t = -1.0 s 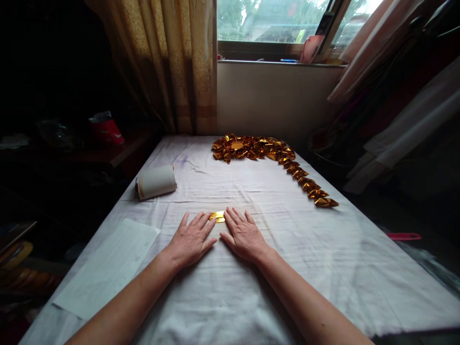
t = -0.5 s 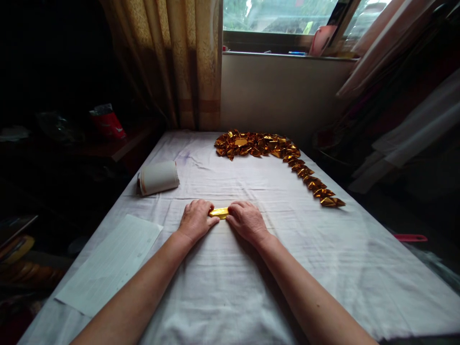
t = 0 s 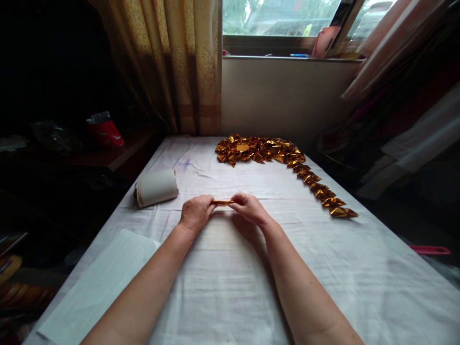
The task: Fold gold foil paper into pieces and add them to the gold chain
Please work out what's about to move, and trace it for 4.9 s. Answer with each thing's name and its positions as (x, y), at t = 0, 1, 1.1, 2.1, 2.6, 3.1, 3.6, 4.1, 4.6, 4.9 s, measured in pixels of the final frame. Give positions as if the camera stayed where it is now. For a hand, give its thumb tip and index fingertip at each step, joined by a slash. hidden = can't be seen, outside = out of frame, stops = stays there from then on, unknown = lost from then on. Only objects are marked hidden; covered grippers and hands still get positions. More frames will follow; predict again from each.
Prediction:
folded gold foil piece: (222, 204) (220, 182) (219, 184) (219, 185) (218, 186) (216, 188) (218, 187) (218, 187) (219, 184) (230, 177)
left hand: (216, 204)/(214, 206) (211, 196)/(214, 190) (210, 194)/(213, 189) (209, 194)/(210, 195) (207, 194)/(209, 195) (206, 195)/(207, 198) (208, 196)/(209, 199) (209, 196)/(210, 199) (214, 197)/(213, 194) (213, 196)/(212, 192)
right hand: (230, 204)/(230, 206) (230, 193)/(226, 191) (229, 194)/(226, 192) (230, 192)/(226, 193) (228, 193)/(224, 195) (227, 195)/(222, 197) (226, 195)/(222, 198) (227, 194)/(223, 197) (232, 194)/(231, 194) (244, 185)/(242, 186)

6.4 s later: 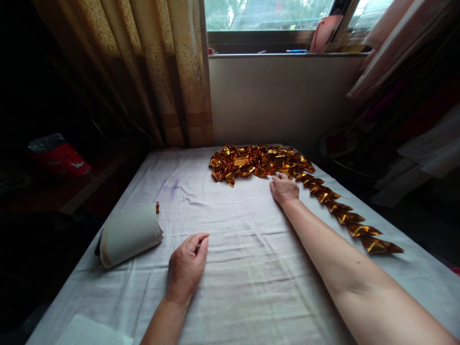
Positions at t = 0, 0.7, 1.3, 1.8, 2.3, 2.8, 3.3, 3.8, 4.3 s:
folded gold foil piece: (283, 174) (285, 175) (287, 183) stops
white-backed gold foil sheet: hidden hidden (115, 240) (115, 240) (118, 236) (119, 239) (168, 238) (204, 262) (205, 266)
left hand: (205, 240)/(208, 237) (205, 239)/(208, 237) (183, 229)/(185, 221) (154, 232)/(127, 222) (153, 232)/(137, 220) (151, 232)/(147, 219) (194, 234)/(196, 225) (204, 249)/(207, 233) (202, 242)/(206, 236)
right hand: (272, 183)/(272, 180) (272, 184)/(276, 177) (249, 223)/(249, 215) (249, 231)/(247, 224) (249, 231)/(246, 224) (249, 231)/(246, 224) (250, 228)/(246, 220) (238, 248)/(225, 228) (229, 261)/(221, 260)

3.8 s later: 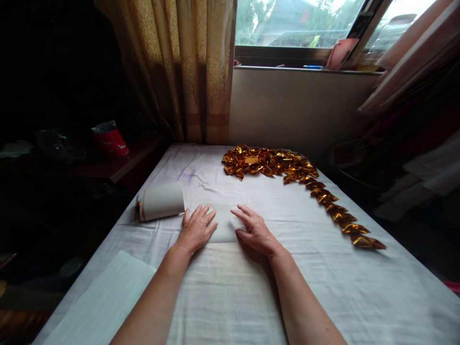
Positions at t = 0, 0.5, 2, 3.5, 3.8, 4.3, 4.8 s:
white-backed gold foil sheet: (218, 223) (219, 224) (224, 233) (230, 231) (230, 232) stops
left hand: (214, 224)/(217, 213) (213, 219)/(216, 215) (220, 234)/(217, 225) (219, 223)/(217, 226) stops
right hand: (242, 228)/(233, 210) (234, 234)/(228, 232) (235, 230)/(234, 225) (239, 223)/(236, 215) (239, 221)/(237, 218) (239, 224)/(234, 224) (240, 226)/(236, 226)

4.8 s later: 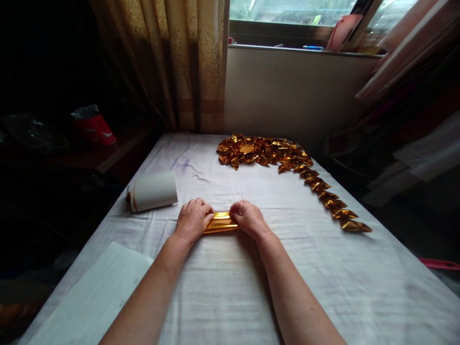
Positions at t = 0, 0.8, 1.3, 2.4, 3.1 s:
left hand: (213, 216)/(212, 216) (218, 227)/(212, 218) (217, 233)/(213, 218) (204, 233)/(210, 218) (205, 233)/(210, 217)
right hand: (234, 215)/(230, 215) (224, 224)/(229, 217) (230, 230)/(227, 220) (233, 226)/(227, 223) (209, 246)/(214, 221)

